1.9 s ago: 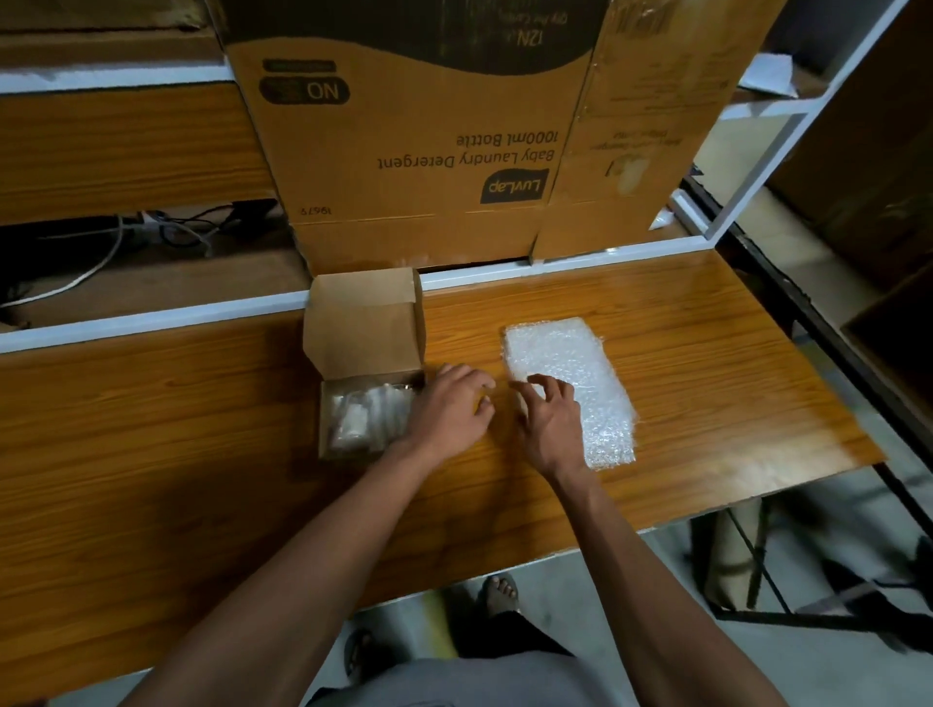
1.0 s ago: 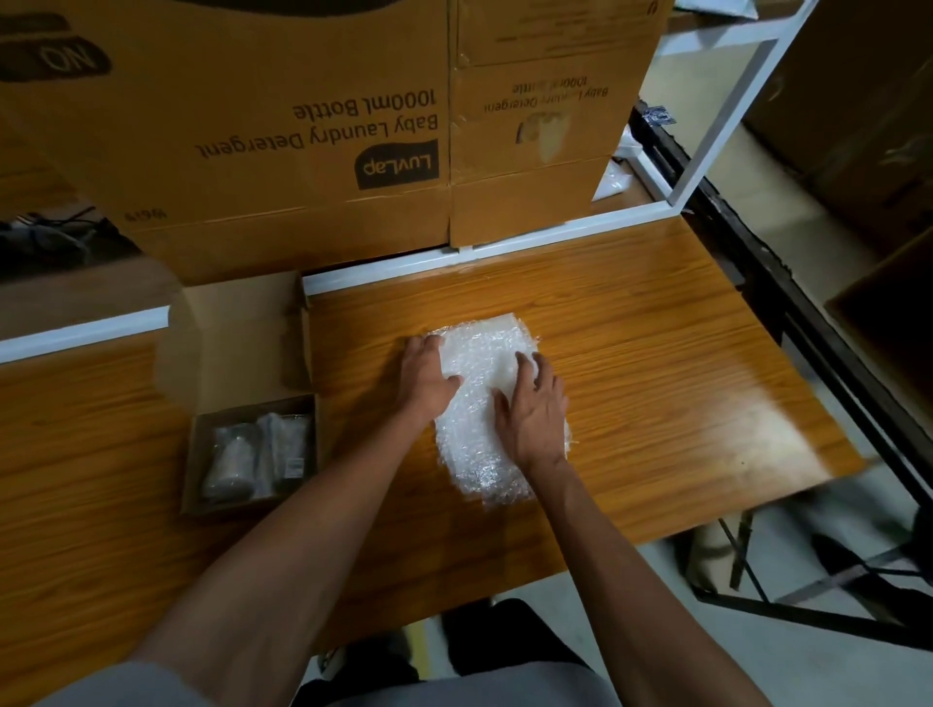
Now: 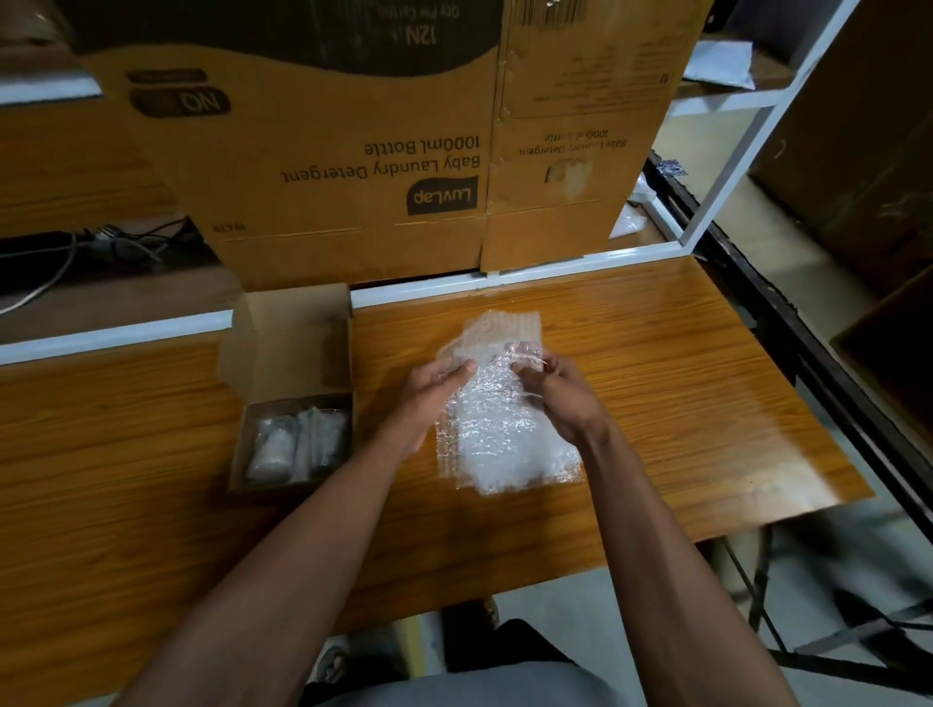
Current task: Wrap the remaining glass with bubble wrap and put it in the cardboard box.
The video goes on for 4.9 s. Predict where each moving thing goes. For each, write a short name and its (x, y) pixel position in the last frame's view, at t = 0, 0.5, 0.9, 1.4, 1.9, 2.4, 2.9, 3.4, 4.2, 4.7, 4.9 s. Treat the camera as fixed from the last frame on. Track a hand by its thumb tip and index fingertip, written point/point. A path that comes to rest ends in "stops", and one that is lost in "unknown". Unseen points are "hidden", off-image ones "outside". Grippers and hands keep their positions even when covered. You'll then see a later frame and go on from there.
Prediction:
clear bubble wrap sheet: (491, 401) (395, 399) (327, 382) (288, 433) (288, 415) (266, 411) (261, 426) (269, 398) stops
left hand: (474, 366)/(463, 362) (392, 363)/(348, 323) (329, 368)/(313, 314) (285, 402)/(290, 388) (236, 367)/(255, 376) (272, 365)/(271, 358) (285, 373)/(286, 347) (273, 366)/(269, 357) (247, 358)/(277, 376) (274, 381)/(275, 362) (273, 377)/(273, 366)
right hand: (512, 370)/(510, 359) (434, 378)/(466, 333) (402, 365)/(390, 360) (391, 363)/(357, 372) (373, 367)/(355, 348) (330, 389)/(340, 357) (323, 383)/(333, 358) (321, 388)/(344, 371) (364, 360)/(335, 371) (333, 382)/(345, 362) (338, 379)/(339, 371)

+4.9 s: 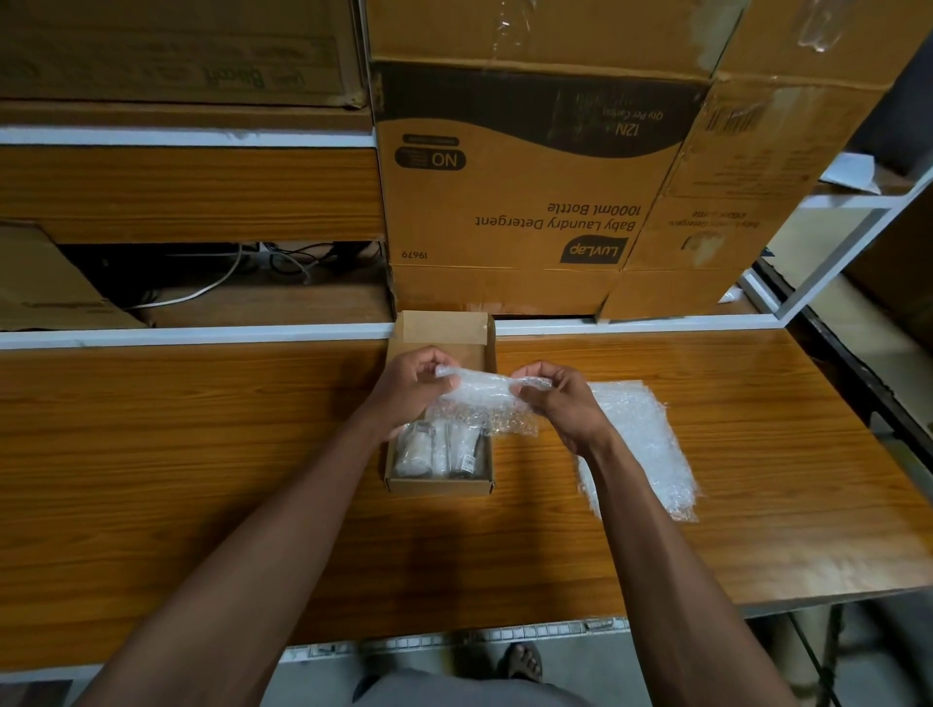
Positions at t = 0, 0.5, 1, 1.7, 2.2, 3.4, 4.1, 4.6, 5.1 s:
clear bubble wrap sheet: (485, 399) (481, 397) (479, 394) (477, 389) (473, 390) (425, 405) (401, 432) (404, 450) (407, 450)
left hand: (456, 381)/(456, 372) (440, 382)/(454, 380) (450, 388)/(455, 370) (447, 397)/(450, 380) (449, 383)/(449, 373) (421, 386)/(414, 375) (403, 410)/(397, 389) (402, 427)/(400, 420) (405, 440)/(407, 417)
right hand: (511, 390)/(513, 383) (520, 394)/(514, 390) (507, 390)/(516, 382) (508, 389)/(504, 383) (500, 389)/(505, 393) (451, 442)/(453, 427) (429, 446)/(417, 426) (418, 456)/(416, 439) (419, 454)/(425, 441)

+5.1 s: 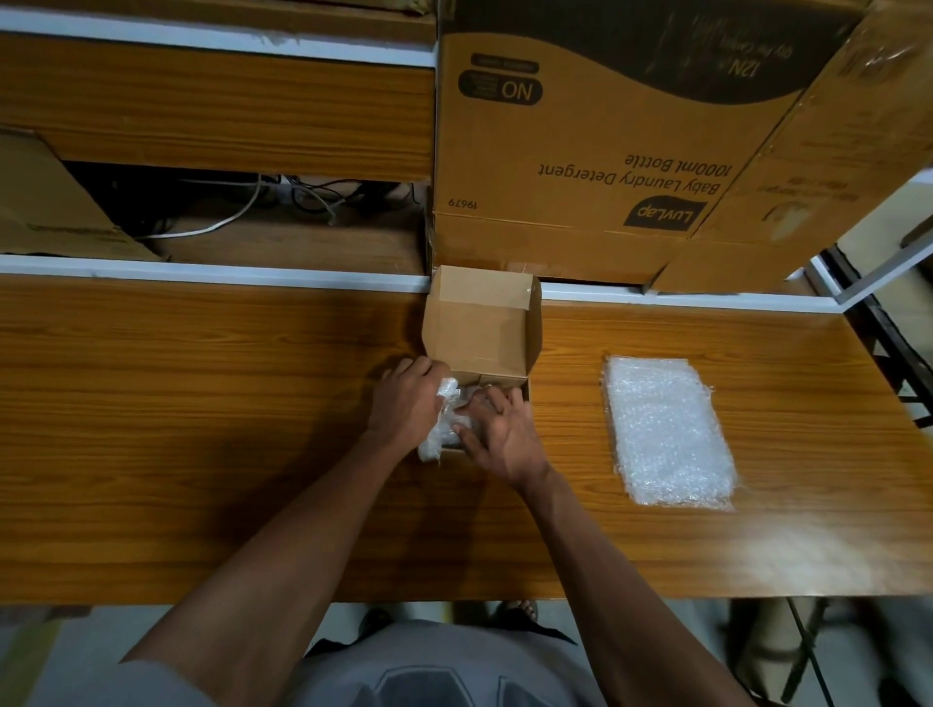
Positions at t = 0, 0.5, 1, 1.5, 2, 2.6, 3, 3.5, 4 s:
left hand: (438, 405)/(442, 382) (444, 415)/(445, 390) (431, 430)/(432, 431) (430, 441)/(436, 435) (427, 455)/(442, 444) (436, 436)/(432, 431) (436, 428)/(431, 416) (442, 437)/(440, 404) (439, 437)/(424, 433)

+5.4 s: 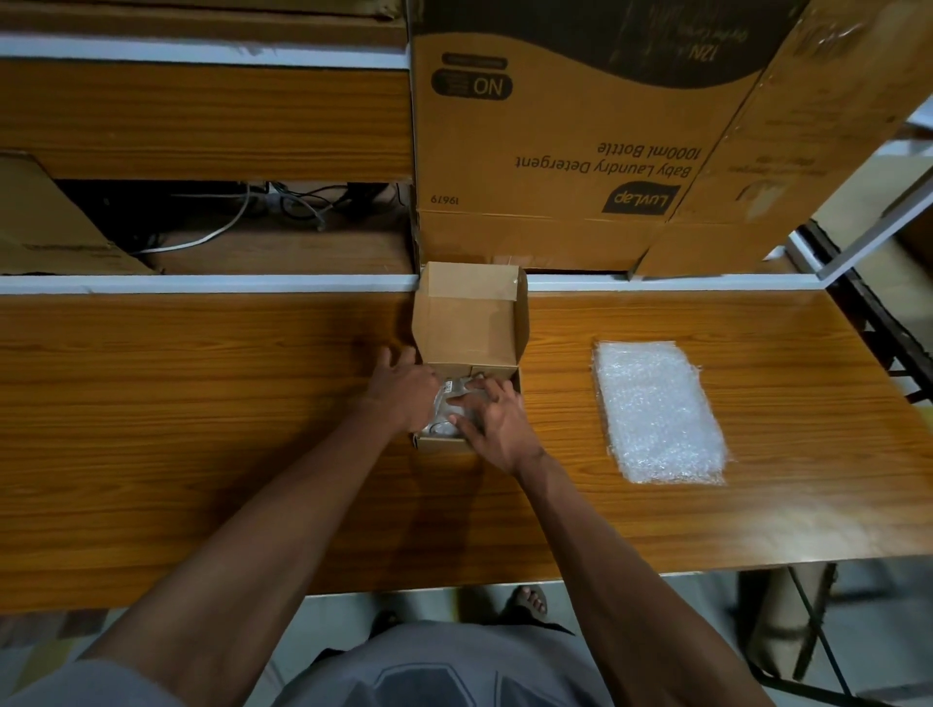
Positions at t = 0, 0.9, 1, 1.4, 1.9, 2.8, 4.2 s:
clear bubble wrap sheet: (659, 411) (659, 411) (659, 411) (659, 411) (670, 409) (650, 388) (533, 415)
left hand: (433, 406)/(441, 381) (628, 407)/(631, 384) (629, 408)/(632, 390) (628, 408)/(634, 390) (631, 406)/(630, 383) (613, 376)/(584, 349) (526, 389)/(520, 371)
right hand: (452, 416)/(451, 399) (666, 410)/(696, 403) (666, 408)/(696, 399) (680, 399)/(702, 393) (702, 385)/(704, 378) (689, 385)/(704, 390) (579, 386)/(580, 354)

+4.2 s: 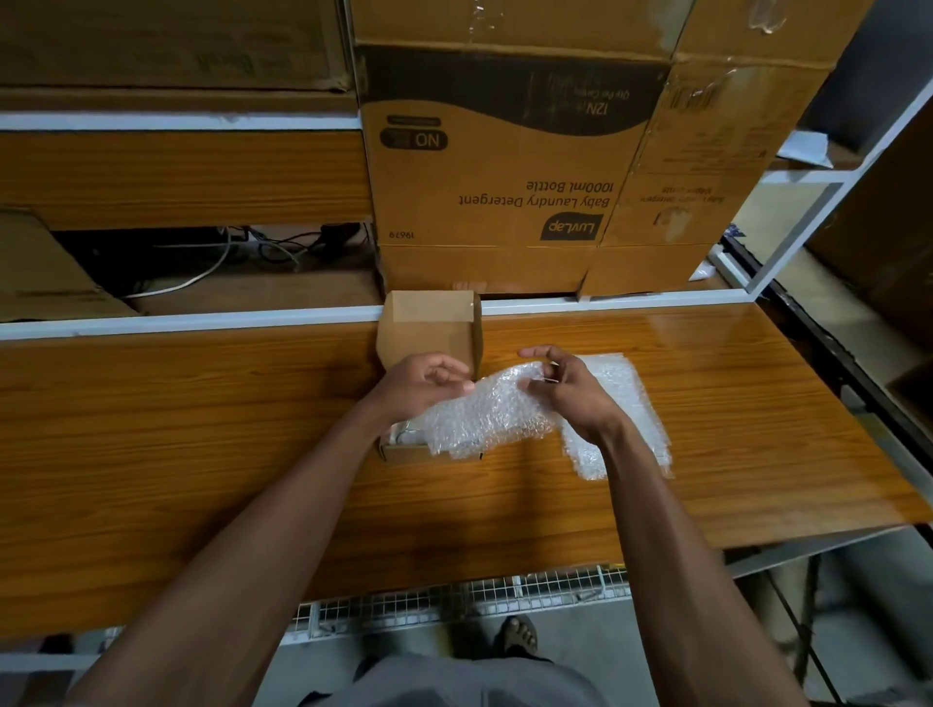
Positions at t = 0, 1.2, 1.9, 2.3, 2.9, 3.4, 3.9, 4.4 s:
clear bubble wrap sheet: (481, 411) (468, 391) (455, 414) (469, 397) (478, 403) (476, 396) stops
left hand: (472, 387)/(469, 374) (425, 379)/(426, 367) (471, 390)/(472, 374) (467, 376)/(461, 357) (447, 360)/(459, 365) (454, 367)/(453, 349) (457, 367)/(456, 354) (446, 369)/(459, 363)
right hand: (521, 384)/(521, 356) (516, 379)/(511, 374) (485, 369)/(483, 358) (473, 373)/(474, 355) (498, 387)/(477, 367) (508, 346)/(485, 352) (475, 368)/(477, 360) (490, 375)/(477, 362)

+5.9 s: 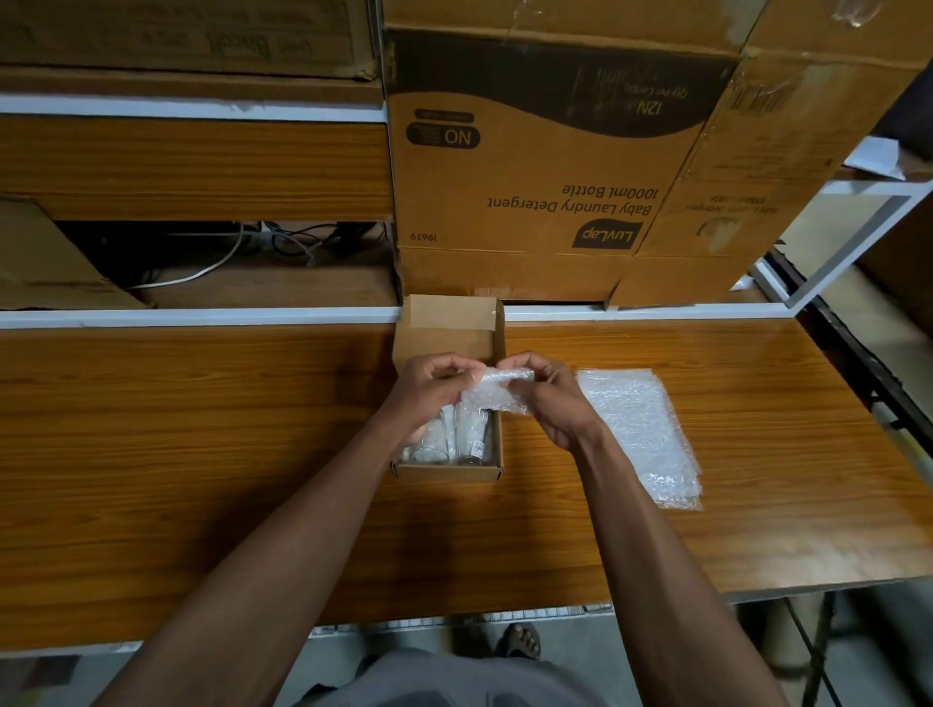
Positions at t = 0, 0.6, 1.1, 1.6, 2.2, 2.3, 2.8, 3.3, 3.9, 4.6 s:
clear bubble wrap sheet: (497, 391) (486, 384) (481, 375) (481, 370) (474, 384) (476, 382) (497, 408) (494, 431) (485, 429) (486, 434)
left hand: (478, 376)/(482, 369) (470, 385)/(470, 364) (466, 383)/(470, 364) (464, 374)/(460, 359) (458, 391)/(461, 371) (458, 392)/(458, 373) (460, 438)/(467, 414) (470, 484)/(482, 437) (454, 475)/(475, 428) (455, 475)/(476, 428)
right hand: (504, 389)/(499, 372) (492, 388)/(490, 371) (496, 383)/(487, 368) (484, 380)/(487, 362) (478, 392)/(483, 377) (481, 381)/(497, 373) (480, 413)/(513, 403) (487, 438)/(509, 419) (488, 443)/(502, 417) (479, 438)/(489, 417)

